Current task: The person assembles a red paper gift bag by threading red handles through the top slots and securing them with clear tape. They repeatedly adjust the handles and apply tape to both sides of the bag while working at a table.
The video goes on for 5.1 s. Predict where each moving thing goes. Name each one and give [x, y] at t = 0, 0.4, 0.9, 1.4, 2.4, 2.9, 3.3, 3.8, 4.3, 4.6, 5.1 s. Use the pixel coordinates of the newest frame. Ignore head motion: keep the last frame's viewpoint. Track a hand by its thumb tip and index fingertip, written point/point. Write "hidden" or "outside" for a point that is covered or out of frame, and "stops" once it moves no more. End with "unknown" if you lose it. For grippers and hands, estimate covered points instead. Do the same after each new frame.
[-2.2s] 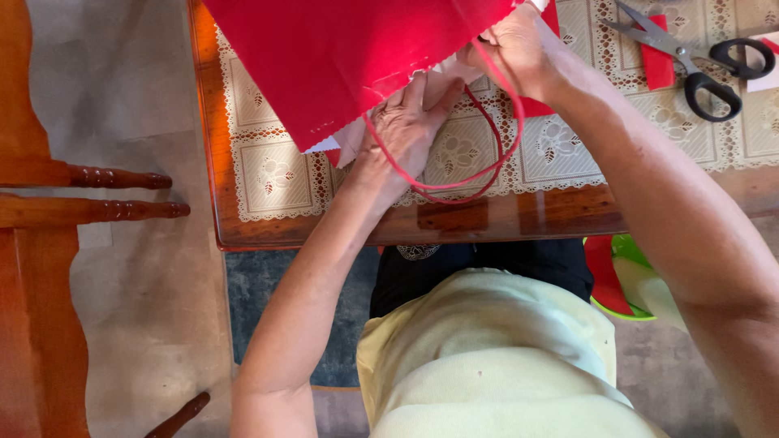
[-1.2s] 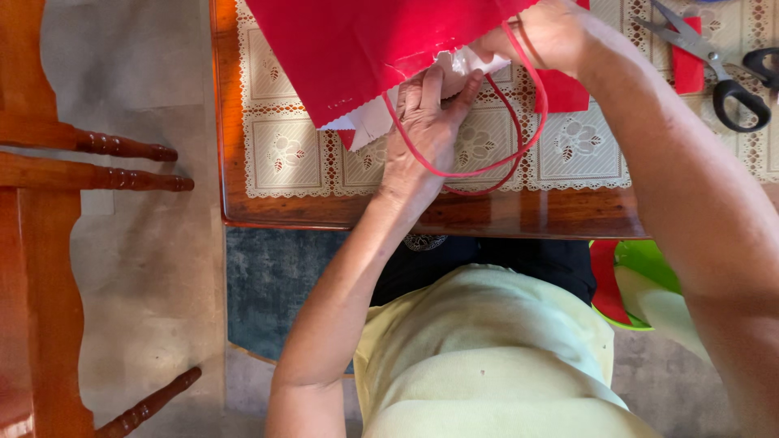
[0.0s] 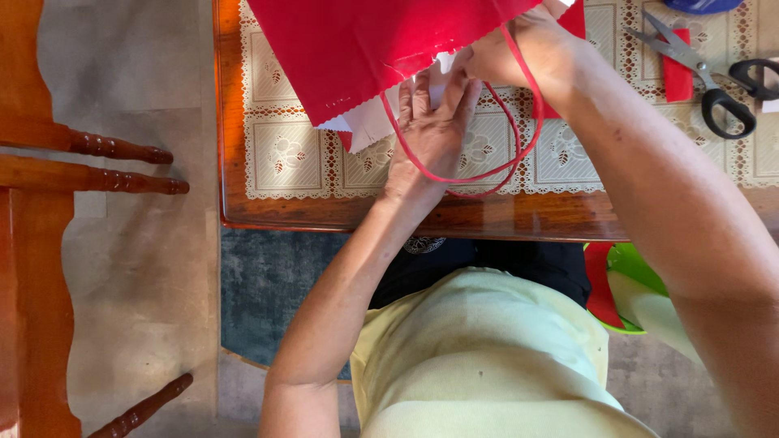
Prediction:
red paper gift bag: [371, 39] [369, 36] [383, 35] [387, 33] outside outside outside outside outside outside outside
left hand: [442, 129]/[473, 74] [451, 119]/[468, 72] [446, 126]/[466, 61] [472, 111]/[486, 55] [492, 74]/[518, 46] [574, 2]/[533, 5] [562, 3]/[520, 17] [529, 14]/[498, 31] [493, 36]/[469, 54] [481, 43]/[460, 62] [473, 34]/[457, 55]
right hand: [469, 66]/[467, 49] [462, 60]/[458, 20] [475, 44]/[466, 16] [483, 73]/[462, 48] outside unknown

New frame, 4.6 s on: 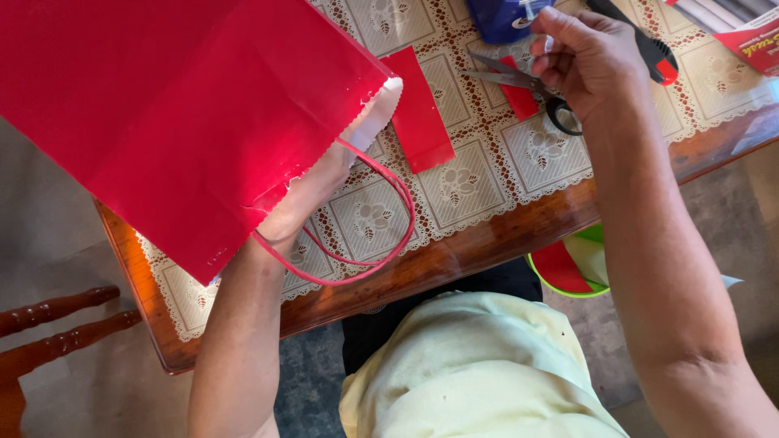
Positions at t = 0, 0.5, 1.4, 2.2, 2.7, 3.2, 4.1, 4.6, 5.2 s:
red paper gift bag: [189, 107] [186, 110] [244, 127] [250, 137] [246, 139] [265, 138] [206, 142] [163, 70] [148, 105]
left hand: [327, 144]/[319, 159] [320, 135]/[316, 152] [341, 117]/[332, 124] [296, 107]/[295, 97] [317, 124]/[324, 118] [350, 133]/[352, 113] [359, 139]/[333, 117] [321, 225]/[253, 135] outside
right hand: [547, 19]/[548, 28] [532, 15]/[538, 20] [369, 136]/[365, 107] [366, 103]/[370, 103] [362, 98]/[369, 92] [369, 110]/[378, 99] [371, 105]/[371, 88] [312, 3]/[319, 19] outside

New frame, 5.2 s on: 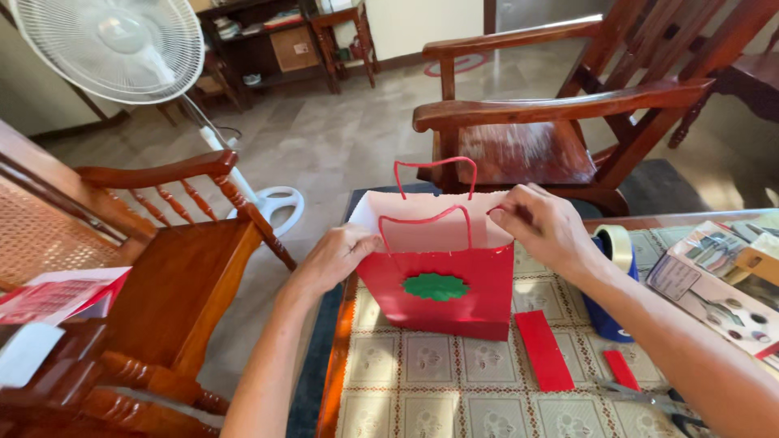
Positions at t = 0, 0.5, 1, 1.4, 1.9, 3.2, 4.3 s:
left hand: [377, 242]/[375, 247] [421, 263]/[407, 252] [469, 259]/[454, 228] [482, 253]/[477, 237] [486, 246]/[486, 234] [496, 243]/[498, 235] [489, 229]/[484, 224]
right hand: [497, 222]/[502, 217] [505, 264]/[499, 252] [498, 254]/[501, 250] [506, 255]/[508, 239] [512, 252]/[515, 240] [512, 232]/[508, 226] [523, 214]/[505, 215]

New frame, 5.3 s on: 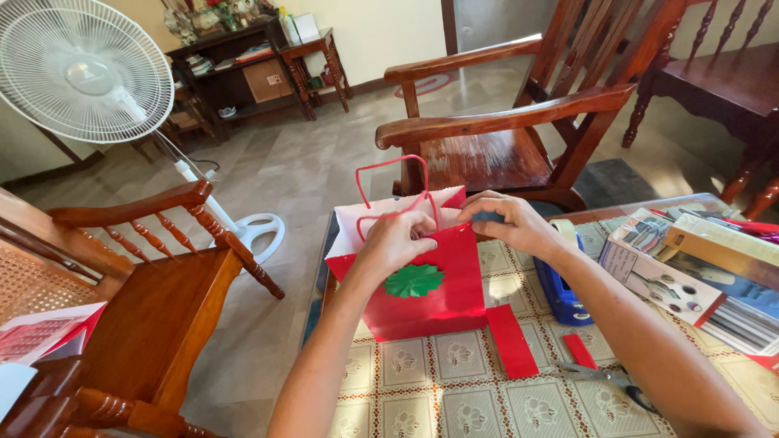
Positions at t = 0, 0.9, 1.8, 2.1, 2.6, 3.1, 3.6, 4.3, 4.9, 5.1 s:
red paper gift bag: [414, 268] [415, 248] stops
piece of clear tape: hidden hidden [597, 265] [591, 297] [593, 306] [594, 309] [596, 308] [581, 301] [567, 292] [540, 311]
left hand: [433, 247]/[431, 230] [561, 319]/[560, 313] [587, 316]/[592, 315] [584, 312]/[591, 313] [589, 304]/[589, 308] [591, 307]/[590, 313] [592, 305]/[590, 313] [582, 296]/[573, 303] [550, 298]/[561, 298] [530, 303]/[535, 304]
right hand: [475, 230]/[462, 222] [631, 313]/[624, 313] [604, 279]/[605, 270] [607, 299]/[617, 280] [604, 309]/[619, 301] [604, 308]/[605, 310] [603, 308]/[604, 312] [614, 293]/[614, 296] [591, 290]/[587, 278] [550, 311]/[547, 273]

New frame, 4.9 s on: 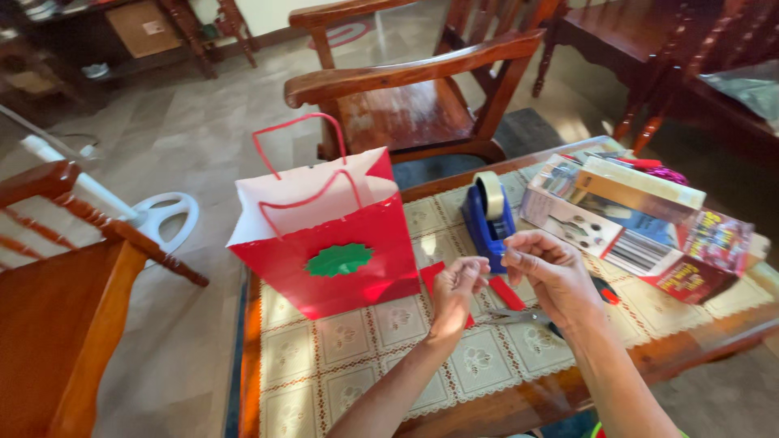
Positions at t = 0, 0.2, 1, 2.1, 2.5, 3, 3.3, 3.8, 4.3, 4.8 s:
piece of clear tape: [494, 260] [469, 284] [392, 238] [491, 343] [455, 318] [436, 314] [434, 317] [427, 319] [430, 319] [426, 324]
left hand: [478, 267]/[489, 265] [459, 278]/[464, 277] [387, 249]/[388, 245] [483, 364]/[482, 339] [449, 335]/[445, 321] [424, 325]/[418, 315] [427, 329]/[425, 320] [426, 323]/[421, 315] [425, 323]/[428, 310] [417, 324]/[424, 318]
right hand: [515, 257]/[511, 245] [478, 283]/[474, 244] [423, 212]/[407, 201] [509, 356]/[501, 340] [476, 314]/[470, 305] [456, 305]/[450, 294] [449, 310]/[443, 300] [443, 323]/[437, 305] [439, 334]/[431, 321] [433, 333]/[427, 321]

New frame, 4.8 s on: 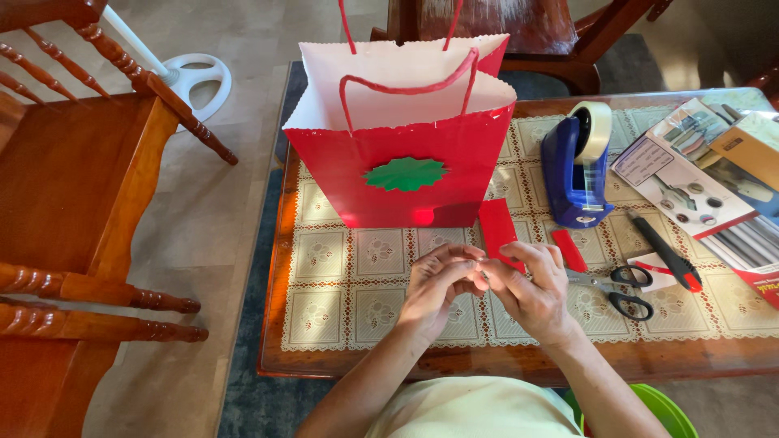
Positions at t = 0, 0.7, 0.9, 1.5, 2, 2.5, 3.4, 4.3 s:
red paper gift bag: [399, 139] [399, 139] [399, 139] [399, 139] [399, 139] [399, 139] [399, 139] [407, 160]
piece of clear tape: [481, 264] [475, 260] [474, 257] [483, 269] [484, 264] [487, 270] [464, 250] hidden
left hand: [469, 262]/[478, 257] [469, 258]/[465, 254] [469, 256]/[469, 253] [478, 268]/[476, 256] [471, 262]/[478, 258] [478, 275]/[481, 260] [453, 256]/[453, 242] [398, 192]/[392, 175]
right hand: [486, 275]/[486, 262] [488, 267]/[493, 257] [485, 270]/[492, 245] [485, 275]/[493, 266] [485, 275]/[494, 261] [493, 270]/[499, 258] [472, 262]/[475, 251] [416, 191]/[418, 178]

